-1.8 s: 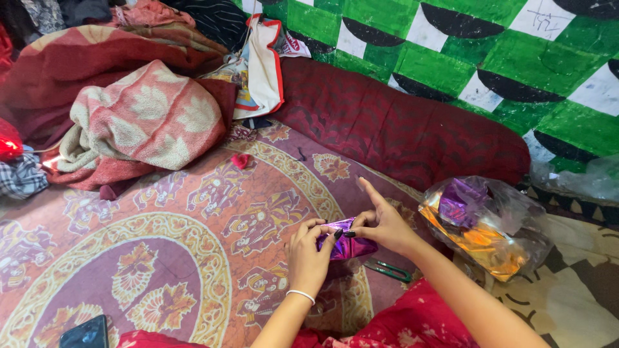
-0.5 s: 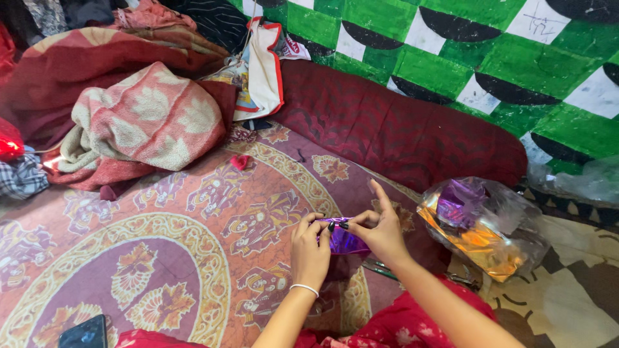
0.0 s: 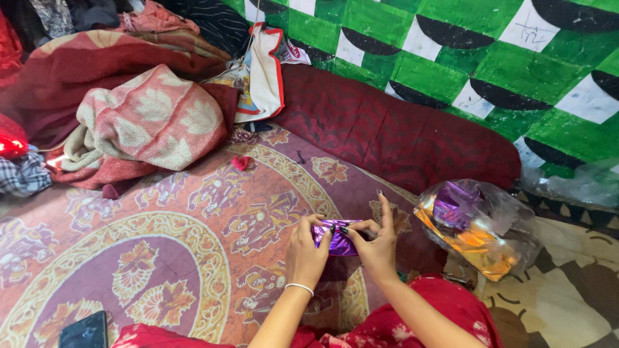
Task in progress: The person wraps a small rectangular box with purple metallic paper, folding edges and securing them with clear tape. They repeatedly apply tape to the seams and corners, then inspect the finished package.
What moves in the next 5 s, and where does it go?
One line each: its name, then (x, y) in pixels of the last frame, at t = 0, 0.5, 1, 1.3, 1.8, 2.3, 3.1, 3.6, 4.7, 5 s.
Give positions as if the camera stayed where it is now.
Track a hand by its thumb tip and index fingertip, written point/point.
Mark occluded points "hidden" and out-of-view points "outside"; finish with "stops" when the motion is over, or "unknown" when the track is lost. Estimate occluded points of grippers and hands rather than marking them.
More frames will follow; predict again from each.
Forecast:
left hand: (328, 233)/(318, 225) (323, 230)/(313, 216) (333, 257)/(331, 231) (333, 258)/(330, 229) (331, 260)/(330, 231) (336, 262)/(331, 229) (336, 262)/(328, 226) (337, 262)/(328, 225) (343, 277)/(332, 223) (341, 273)/(331, 226)
right hand: (348, 229)/(384, 193) (348, 228)/(384, 193) (351, 226)/(384, 196) (358, 220)/(382, 198) (374, 216)/(378, 196) (351, 223)/(345, 222) (345, 230)/(340, 224) (343, 231)/(339, 222) (345, 228)/(342, 219) (345, 226)/(365, 194)

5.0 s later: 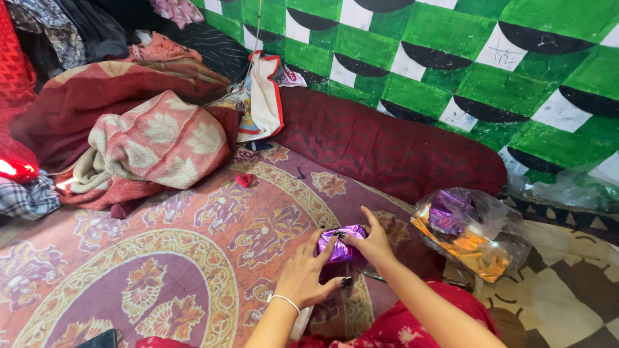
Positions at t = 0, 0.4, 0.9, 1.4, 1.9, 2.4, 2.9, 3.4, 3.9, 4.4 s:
roll of clear tape: (301, 324) (301, 324) (301, 324) (297, 320) (278, 285) (311, 276) (315, 272) (313, 269) (318, 306) (301, 309)
green-handled thread snips: (373, 275) (373, 275) (373, 275) (371, 273) (399, 263) (346, 316) (340, 305) (345, 268) (323, 308) (342, 311)
left hand: (343, 282)/(332, 238) (333, 274)/(325, 224) (322, 266)/(326, 218) (314, 309)/(286, 287) (284, 305)/(286, 295) (328, 305)/(327, 291) (338, 301)/(333, 287) (339, 294)/(332, 274) (316, 286)/(306, 259) (312, 280)/(313, 275)
right hand: (344, 238)/(362, 207) (349, 220)/(356, 213) (377, 245)/(379, 238) (373, 278)/(374, 270) (399, 225)/(396, 222) (336, 275)/(334, 241) (340, 272)/(336, 256) (343, 238)/(340, 235) (332, 273)/(326, 269) (354, 287)/(353, 226)

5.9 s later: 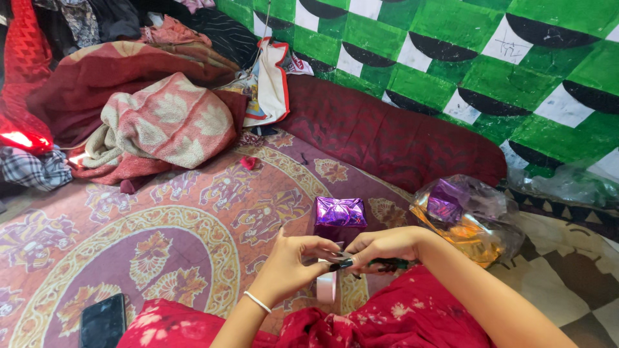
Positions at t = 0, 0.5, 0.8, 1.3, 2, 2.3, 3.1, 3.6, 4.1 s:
box wrapped in purple metallic paper: (339, 221) (339, 221) (339, 221) (339, 221) (331, 214) (327, 218) (325, 218) (326, 216) (332, 220)
roll of clear tape: (327, 284) (326, 280) (308, 295) (311, 285) (289, 276) (303, 280) hidden hidden hidden
green-handled thread snips: (377, 262) (379, 260) (385, 223) (359, 225) (360, 197) (337, 197) (330, 197) stops
left hand: (333, 265)/(336, 254) (325, 275)/(333, 241) (319, 279)/(328, 244) (316, 274)/(325, 248) (301, 266)/(308, 216) (303, 260)/(317, 218) (301, 261)/(311, 217) (300, 261)/(310, 217) (306, 255)/(317, 210)
right hand: (349, 268)/(356, 276) (363, 272)/(373, 272) (364, 229)/(360, 221) (337, 228)/(337, 226) (346, 204)/(345, 201) (330, 206)/(327, 200) (326, 208)/(318, 204) (329, 211)/(318, 202) (328, 216)/(312, 175)

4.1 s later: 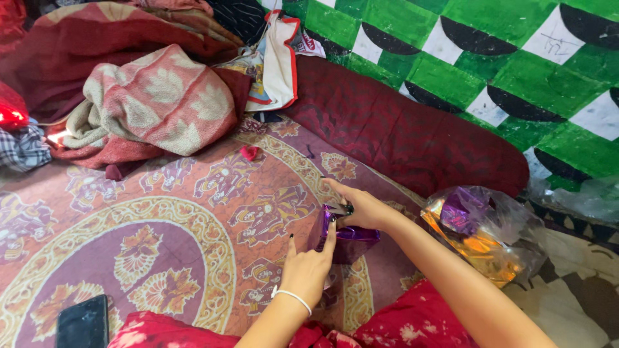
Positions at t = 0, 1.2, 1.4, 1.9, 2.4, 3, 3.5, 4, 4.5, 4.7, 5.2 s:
roll of clear tape: hidden hidden hidden (344, 277) (369, 250) (360, 258) (366, 255) (365, 292) (374, 326) (365, 314) (367, 326)
green-handled thread snips: (341, 208) (342, 202) (347, 209) (363, 232) (386, 266) (380, 275) (407, 282) (438, 289) (448, 280) (442, 280) (434, 282)
left hand: (314, 272)/(329, 221) (305, 268)/(328, 225) (309, 274)/(325, 221) (347, 263)/(324, 191) (381, 237)/(347, 171) (367, 232)/(357, 176) (368, 229)/(329, 161) (358, 259)/(337, 154) (377, 280)/(359, 160) (384, 281)/(363, 161) (385, 284)/(373, 165)
right hand: (340, 227)/(326, 179) (330, 219)/(333, 207) (347, 195)/(342, 180) (379, 277)/(369, 230) (353, 274)/(396, 215) (356, 271)/(384, 226) (364, 271)/(391, 222) (424, 297)/(388, 261) (421, 287)/(402, 285) (412, 285)/(397, 286) (401, 279)/(405, 290)

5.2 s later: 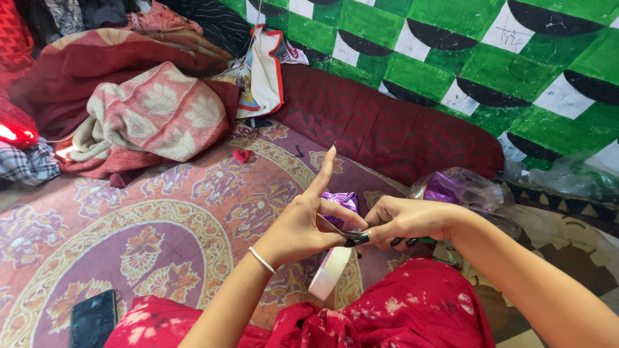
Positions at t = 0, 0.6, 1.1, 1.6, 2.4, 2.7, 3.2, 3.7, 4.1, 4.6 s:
roll of clear tape: (330, 272) (330, 269) (332, 269) (332, 256) (321, 265) (323, 292) hidden hidden hidden hidden
green-handled thread snips: (392, 240) (390, 237) (386, 206) (385, 213) (412, 216) (386, 239) (380, 223) (374, 218) stops
left hand: (344, 239)/(327, 143) (349, 232)/(320, 143) (342, 245)/(322, 155) (341, 243)/(314, 161) (335, 259)/(321, 179) (330, 272)/(343, 203) (333, 263)/(342, 209) (336, 257)/(336, 204) (336, 255)/(344, 204) (336, 253)/(347, 206)
right hand: (364, 239)/(370, 251) (361, 235)/(368, 248) (367, 216)/(359, 201) (359, 216)/(353, 207) (418, 186)/(417, 187) (378, 209)/(379, 199) (363, 210)/(362, 208) (358, 208)/(358, 206) stops

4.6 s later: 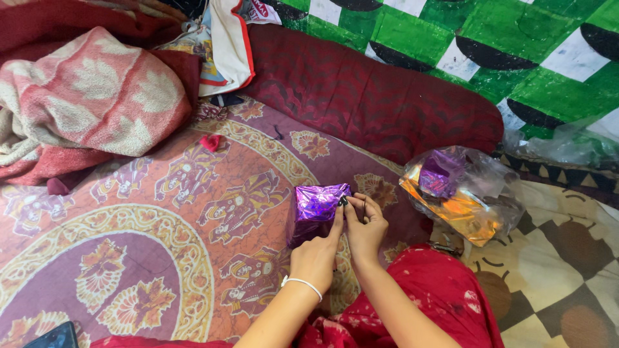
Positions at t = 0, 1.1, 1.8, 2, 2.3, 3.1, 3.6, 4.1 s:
box wrapped in purple metallic paper: (319, 212) (321, 213) (319, 215) (322, 217) (321, 222) (323, 254) stops
roll of clear tape: hidden (288, 281) (285, 280) (287, 281) (323, 286) (321, 318) (307, 290) (308, 272)
green-handled thread snips: (365, 215) (348, 246) (360, 243) (362, 234) (372, 231) (379, 258) (381, 240) (350, 282)
left hand: (326, 260)/(335, 205) (327, 253)/(328, 210) (318, 255)/(324, 213) (319, 256)/(327, 215) (311, 276)/(325, 221) (312, 286)/(252, 180) (293, 249)/(211, 147) (298, 237)/(204, 128)
right hand: (347, 204)/(349, 197) (345, 200)/(351, 194) (341, 195)/(344, 192) (339, 200)/(342, 197) (361, 201)/(359, 190) (361, 229)/(342, 220) (356, 230)/(345, 186) (307, 301)/(357, 199)

